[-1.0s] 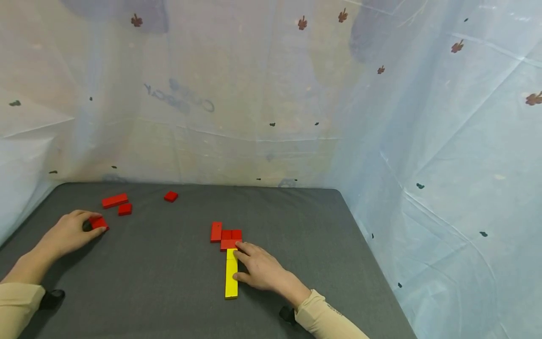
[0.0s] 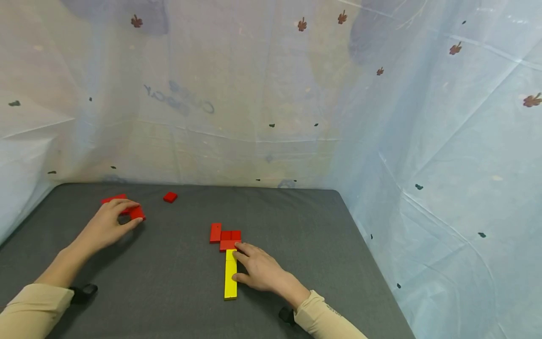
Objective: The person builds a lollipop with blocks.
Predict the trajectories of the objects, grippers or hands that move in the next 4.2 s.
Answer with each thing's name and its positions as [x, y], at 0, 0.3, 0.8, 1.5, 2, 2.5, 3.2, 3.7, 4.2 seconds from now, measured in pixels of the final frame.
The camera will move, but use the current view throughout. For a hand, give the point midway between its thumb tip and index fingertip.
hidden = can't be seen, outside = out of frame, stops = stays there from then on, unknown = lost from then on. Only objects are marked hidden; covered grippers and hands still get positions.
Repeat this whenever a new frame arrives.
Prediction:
red rectangular block: [136, 213] [156, 211] [185, 208] [215, 212] [233, 218] [245, 223] [246, 227] [245, 230] [246, 232]
left hand: [135, 214] [155, 213] [183, 210] [214, 214] [232, 220] [243, 226] [244, 229] stops

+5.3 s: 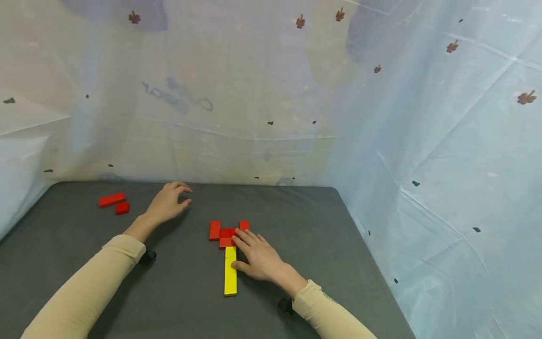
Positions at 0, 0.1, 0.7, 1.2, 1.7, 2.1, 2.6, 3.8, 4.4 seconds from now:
small red square block: hidden hidden [168, 194] [169, 196] [174, 199] [185, 200] [204, 207] [225, 223] [226, 224]
left hand: [186, 198] [181, 196] [167, 197] [167, 198] [172, 200] [182, 203] [200, 211] [223, 225] [223, 226]

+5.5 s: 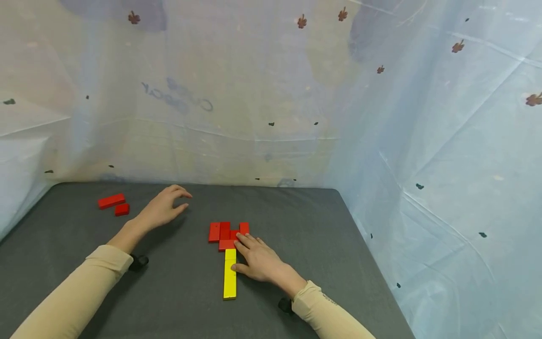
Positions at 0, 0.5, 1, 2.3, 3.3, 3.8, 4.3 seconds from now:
small red square block: [122, 210] [122, 210] [122, 210] [129, 207] [177, 205] [201, 206] [224, 211]
left hand: [184, 203] [143, 201] [117, 204] [124, 209] [172, 208] [197, 208] [220, 214]

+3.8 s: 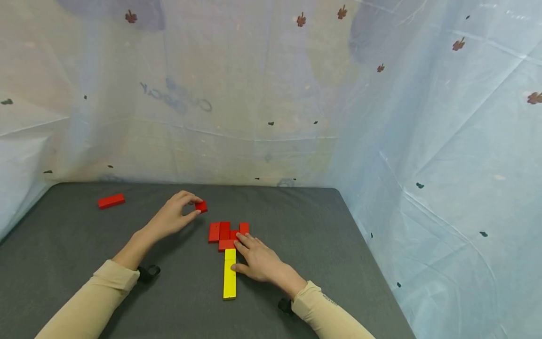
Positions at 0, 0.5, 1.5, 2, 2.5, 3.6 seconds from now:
small red square block: [201, 206] [224, 212] [235, 223] stops
left hand: [196, 209] [219, 214] [231, 224] [231, 228] [231, 227] [182, 196]

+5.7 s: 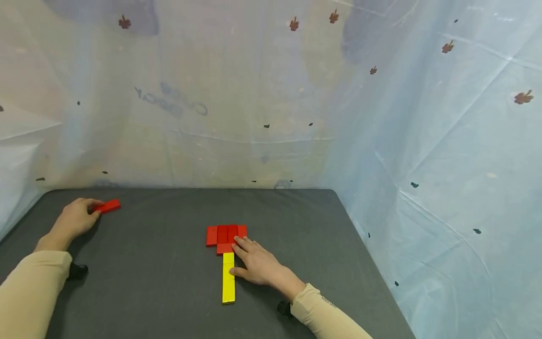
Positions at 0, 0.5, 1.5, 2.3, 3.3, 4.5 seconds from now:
red rectangular block: [108, 206] [108, 208] [146, 197] [193, 203] [224, 216] hidden
left hand: [92, 209] [93, 210] [136, 200] [183, 207] [217, 218] unknown

